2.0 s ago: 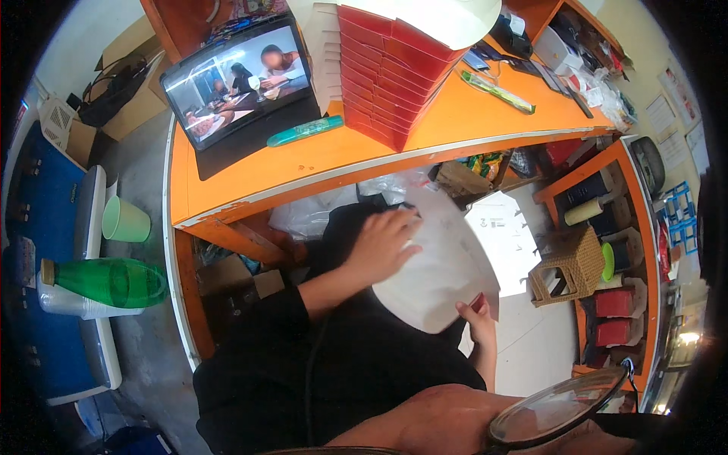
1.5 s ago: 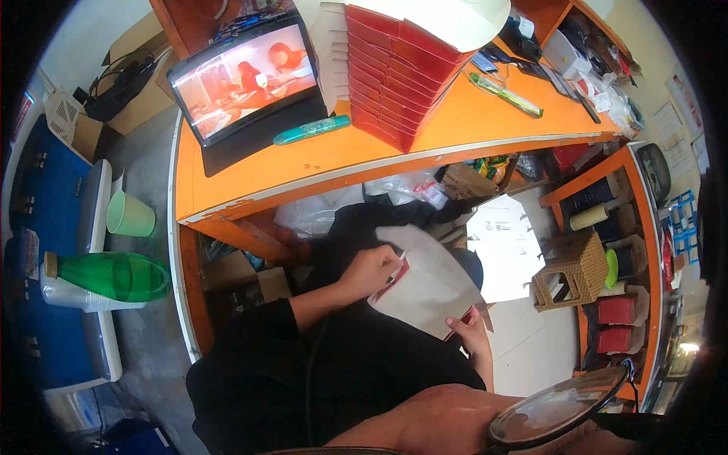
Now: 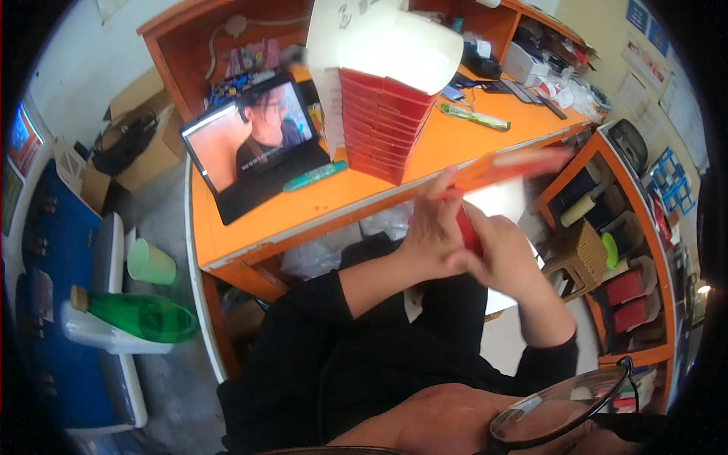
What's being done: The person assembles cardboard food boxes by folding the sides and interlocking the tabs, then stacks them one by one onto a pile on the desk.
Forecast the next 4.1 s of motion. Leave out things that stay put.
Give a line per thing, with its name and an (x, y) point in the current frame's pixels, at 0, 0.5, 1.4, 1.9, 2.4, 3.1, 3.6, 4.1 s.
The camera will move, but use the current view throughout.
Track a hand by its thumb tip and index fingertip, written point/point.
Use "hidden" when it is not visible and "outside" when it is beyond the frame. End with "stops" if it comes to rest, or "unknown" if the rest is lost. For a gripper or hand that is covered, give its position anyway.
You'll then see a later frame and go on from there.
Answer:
red and white cardboard food box: (480, 202) outside (400, 36) (405, 52) (399, 61) stops
red and white cardboard food box: (500, 207) (500, 207) (500, 207) (500, 207) (500, 207) (500, 207) (569, 231) (527, 234)
left hand: (483, 244)/(459, 186) (416, 98)/(406, 81) (407, 105)/(401, 95) (412, 104)/(403, 100) (400, 169)/(393, 152) (385, 290)/(369, 304) (385, 287)/(369, 301) (423, 292)/(419, 283)
right hand: (452, 258)/(465, 199) outside (358, 64)/(377, 73) (420, 35)/(416, 29) (496, 206)/(501, 201) (476, 288)/(483, 277) (485, 281)/(484, 283) (469, 292)/(462, 285)

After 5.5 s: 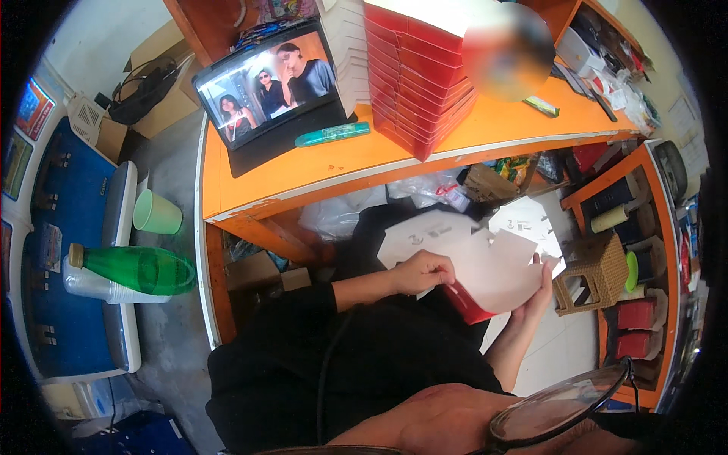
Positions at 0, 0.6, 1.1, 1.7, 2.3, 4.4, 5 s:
red and white cardboard food box: (478, 264) (459, 253) (466, 245) (457, 281) (443, 262) (476, 251) (528, 12)
left hand: (451, 277)/(451, 279) (454, 240)/(464, 244) (473, 263)/(480, 265) (451, 301)/(445, 303) (457, 312)/(456, 299) (441, 295)/(437, 223) (520, 110)/outside
right hand: (552, 265)/(550, 254) (470, 296)/(465, 276) (479, 284)/(490, 262) (476, 283)/(484, 270) (461, 299)/(463, 294) (499, 293)/(521, 251) (529, 52)/(528, 24)

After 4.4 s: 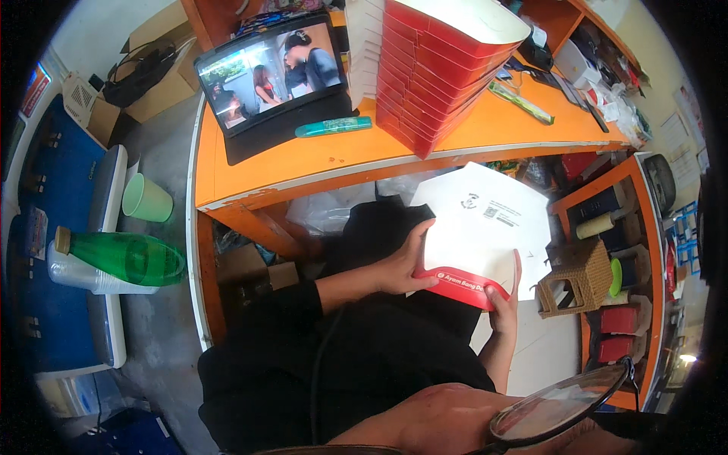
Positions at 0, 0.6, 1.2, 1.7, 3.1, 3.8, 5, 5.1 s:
red and white cardboard food box: (471, 248) (547, 23) outside outside (457, 9) stops
red and white cardboard food box: (537, 245) (537, 245) (537, 245) (537, 245) (537, 245) (537, 245) (507, 225) (484, 213)
left hand: (435, 291)/(432, 220) (527, 114)/outside (478, 57)/(464, 40) (476, 57)/(476, 57) (391, 287)/(384, 231) (402, 277)/(403, 221) (404, 267)/(401, 219) (422, 269)/(427, 223)
right hand: (492, 290)/(512, 251) (545, 62)/(544, 36) outside (447, 10)/(460, 12) (481, 288)/(488, 275) (478, 285)/(491, 272) (506, 263)/(503, 258) (491, 263)/(486, 253)

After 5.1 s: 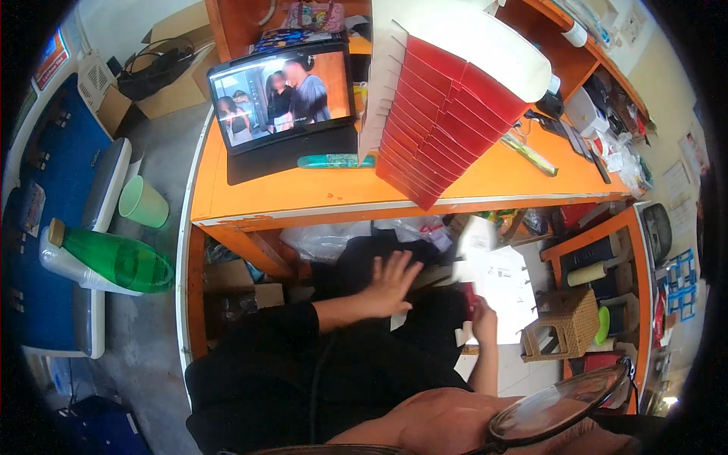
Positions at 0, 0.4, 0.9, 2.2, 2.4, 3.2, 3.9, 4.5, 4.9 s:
red and white cardboard food box: (475, 267) (408, 278) (419, 280) (446, 286) (447, 290) (444, 318) (435, 302) (444, 314) (423, 317)
left hand: (408, 309)/(418, 265) (413, 305)/(410, 301) (429, 297)/(428, 297) (465, 316)/(470, 320) (465, 318)/(469, 322) (427, 334)/(415, 339) (429, 350)/(435, 341) (427, 303)/(441, 283) (403, 284)/(404, 275)
right hand: (477, 308)/(473, 298) (456, 313)/(453, 306) (450, 306)/(454, 306) (465, 323)/(475, 307) (463, 332)/(483, 313) (469, 333)/(478, 318) (446, 346)/(449, 339) (457, 353)/(463, 333) (448, 362)/(459, 331)

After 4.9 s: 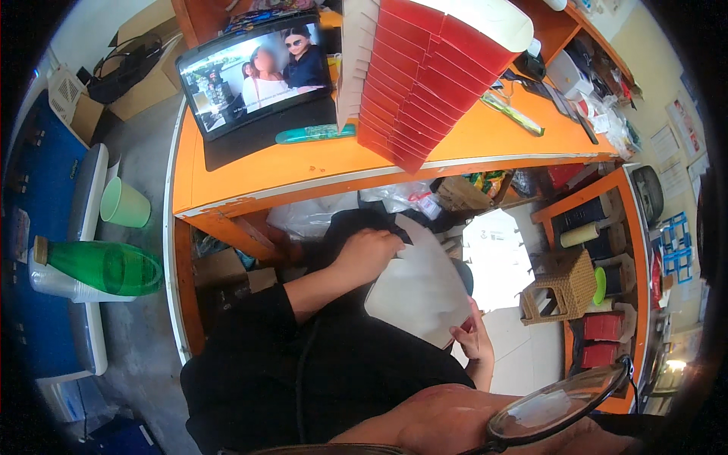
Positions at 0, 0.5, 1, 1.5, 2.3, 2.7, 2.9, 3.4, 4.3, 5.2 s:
red and white cardboard food box: (421, 287) (448, 287) (464, 278) (498, 263) (655, 84) outside outside outside (478, 11) (478, 11)
red and white cardboard food box: (498, 258) (498, 258) (498, 258) (498, 258) (498, 258) (498, 258) (498, 258) (498, 258) (498, 258) (539, 251)
left hand: (397, 254)/(398, 245) (406, 280)/(409, 258) (421, 310)/(429, 238) (448, 309)/(463, 226) (516, 109)/(524, 56) (505, 72)/(493, 39) (503, 64)/(484, 39) (494, 61)/(491, 55) (366, 296)/(347, 251) (344, 281)/(375, 253)
right hand: (450, 331)/(458, 298) (471, 314)/(469, 299) (518, 324)/(488, 294) (509, 320)/(545, 265) (648, 117)/(646, 92) outside (484, 10)/(488, 2) outside/(482, 44) (464, 294)/(475, 277) (486, 283)/(482, 284)

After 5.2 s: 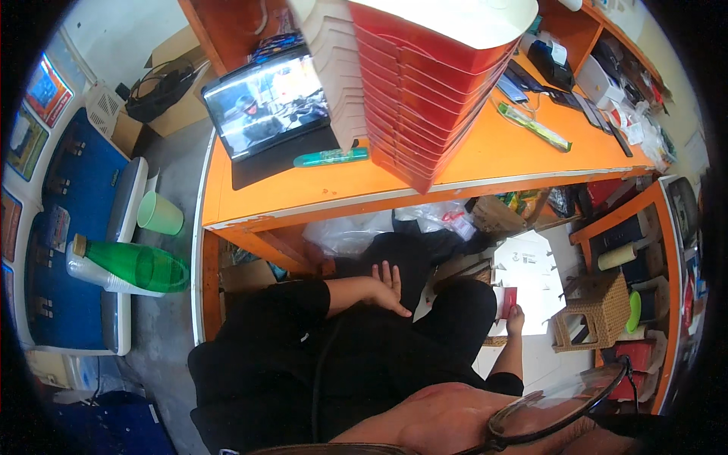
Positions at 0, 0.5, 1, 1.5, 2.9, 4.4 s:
red and white cardboard food box: (526, 282) (507, 277) (390, 266) (369, 271) (375, 291) (434, 301)
left hand: (367, 297)/(399, 272) (425, 290)/(421, 282) (420, 303)/(409, 304) (421, 306)/(416, 298) (431, 278)/(431, 283) (456, 276)/(469, 280)
right hand: (513, 305)/(509, 306) (518, 311)/(518, 304) (432, 307)/(430, 299) (454, 304)/(462, 314) (463, 303)/(475, 302) (458, 322)/(464, 307)

